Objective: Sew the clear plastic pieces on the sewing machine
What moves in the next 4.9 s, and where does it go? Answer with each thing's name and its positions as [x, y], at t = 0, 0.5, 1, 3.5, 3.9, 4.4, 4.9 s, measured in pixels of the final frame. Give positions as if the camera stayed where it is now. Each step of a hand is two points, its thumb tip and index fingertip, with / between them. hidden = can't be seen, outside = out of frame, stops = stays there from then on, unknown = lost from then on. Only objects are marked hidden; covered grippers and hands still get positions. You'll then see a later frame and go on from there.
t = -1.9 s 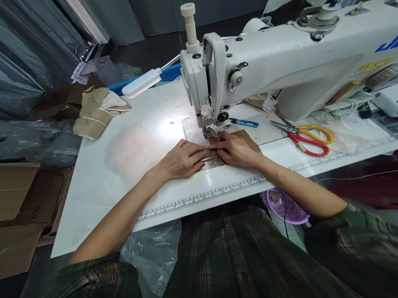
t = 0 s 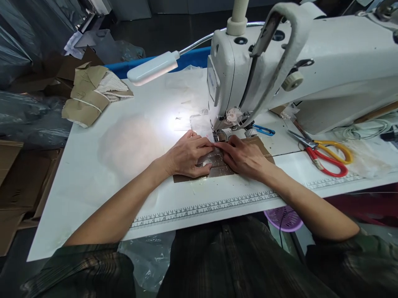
left hand: [211, 164]/[216, 154] [213, 161]/[215, 148] [215, 160]/[214, 143] unknown
right hand: [224, 153]/[214, 146] [224, 153]/[215, 147] [234, 144]/[233, 151] [236, 148]/[231, 148] [236, 148]/[229, 147] [237, 152]/[229, 152] [236, 154]/[229, 152]

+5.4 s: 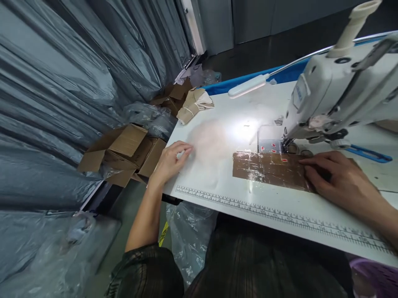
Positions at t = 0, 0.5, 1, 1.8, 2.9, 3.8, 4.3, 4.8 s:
translucent pale pink piece: hidden [219, 173] [273, 169] [263, 166] [166, 154] [274, 165] [269, 164] [282, 164]
left hand: [193, 153]/[195, 151] [216, 171]/[217, 173] [264, 176]/[268, 171] [255, 163]/[252, 153] [158, 153]/[155, 145] [269, 192]/[262, 193] [268, 160]/[262, 165] [267, 180]/[260, 173]
right hand: [307, 170]/[299, 164] [306, 170]/[298, 165] [310, 167]/[297, 162] [309, 171]/[294, 168] [230, 161]/[221, 153] [268, 157]/[270, 162] [272, 172]/[269, 166] [283, 159]/[283, 156]

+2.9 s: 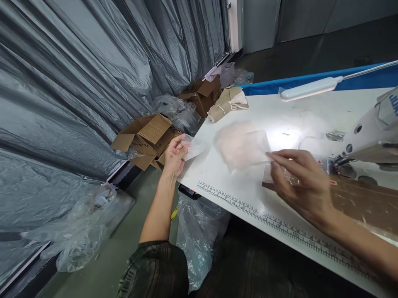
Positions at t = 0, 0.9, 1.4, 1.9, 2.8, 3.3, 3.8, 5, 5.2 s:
translucent pale pink piece: [195, 147] [326, 185] [315, 182] [333, 185] [303, 182] [319, 185] [311, 180] [322, 182] [325, 182]
left hand: [190, 146]/[186, 137] [317, 214]/[305, 212] [315, 177]/[304, 180] [310, 200]/[301, 189] [312, 173]/[305, 144] [311, 162]/[321, 160] unknown
right hand: [271, 169]/[261, 158] [318, 174]/[321, 180] [320, 192]/[316, 184] [336, 179]/[337, 176] [329, 184]/[317, 172] [346, 197]/[339, 196] [343, 179]/[338, 177] [338, 184]/[345, 181] [344, 189]/[341, 185]

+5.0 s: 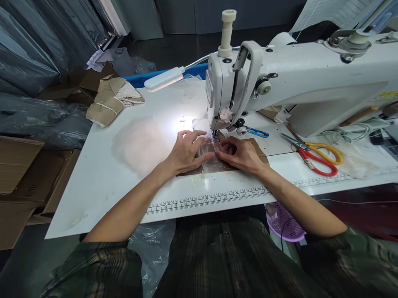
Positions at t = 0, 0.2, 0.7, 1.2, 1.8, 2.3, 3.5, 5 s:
left hand: [213, 158]/[210, 142] [209, 149]/[208, 137] [210, 158]/[212, 159] [211, 158]/[209, 163] [212, 158]/[213, 161] [213, 160]/[214, 163] [214, 162]/[213, 163] [213, 156]/[214, 150]
right hand: [217, 152]/[221, 148] [220, 154]/[219, 152] [224, 151]/[218, 149] [220, 156]/[210, 148] [225, 155]/[212, 151] [226, 155]/[213, 152] [231, 152]/[217, 149] [225, 164]/[215, 161]

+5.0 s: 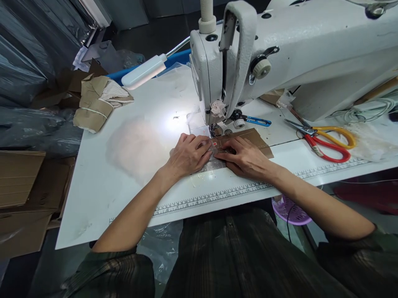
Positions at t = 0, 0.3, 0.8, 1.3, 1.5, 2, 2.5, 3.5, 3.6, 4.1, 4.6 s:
translucent pale pink piece: [212, 155] [212, 154] [210, 147] [209, 146] [209, 145] [210, 145] [213, 151] [213, 145] [213, 145] [210, 147] [208, 144]
left hand: [211, 153]/[213, 146] [211, 152]/[212, 143] [210, 145]/[211, 137] [210, 145]/[212, 137] [210, 145]/[213, 137] [210, 145]/[209, 141] [209, 153]/[211, 153] [211, 149]/[211, 152] [211, 149]/[211, 151] [210, 149]/[211, 153] [210, 146]/[211, 147]
right hand: [225, 160]/[214, 157] [224, 158]/[214, 154] [223, 152]/[213, 148] [224, 152]/[213, 147] [224, 153]/[213, 147] [225, 152]/[213, 147] [226, 151]/[213, 147] [223, 144]/[213, 141] [223, 145]/[214, 141] [223, 147]/[212, 141] [227, 140]/[217, 134]

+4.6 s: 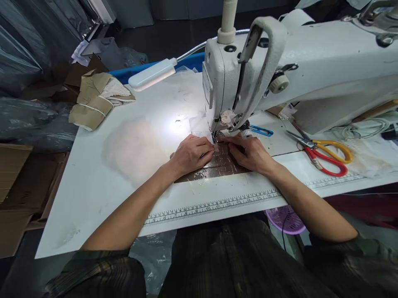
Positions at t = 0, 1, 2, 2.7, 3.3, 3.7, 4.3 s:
translucent pale pink piece: [210, 151] [213, 151] [213, 154] [209, 149] [208, 147] [207, 145] [204, 141]
left hand: [213, 152]/[214, 154] [213, 151]/[213, 154] [213, 158]/[215, 157] [213, 157]/[214, 153] [214, 156]/[213, 147] [215, 156]/[213, 142] [214, 154]/[212, 137]
right hand: [230, 147]/[220, 141] [228, 152]/[216, 145] [227, 153]/[215, 148] [223, 152]/[215, 145] [223, 153]/[216, 145] [231, 133]/[234, 146] [241, 148]/[234, 146]

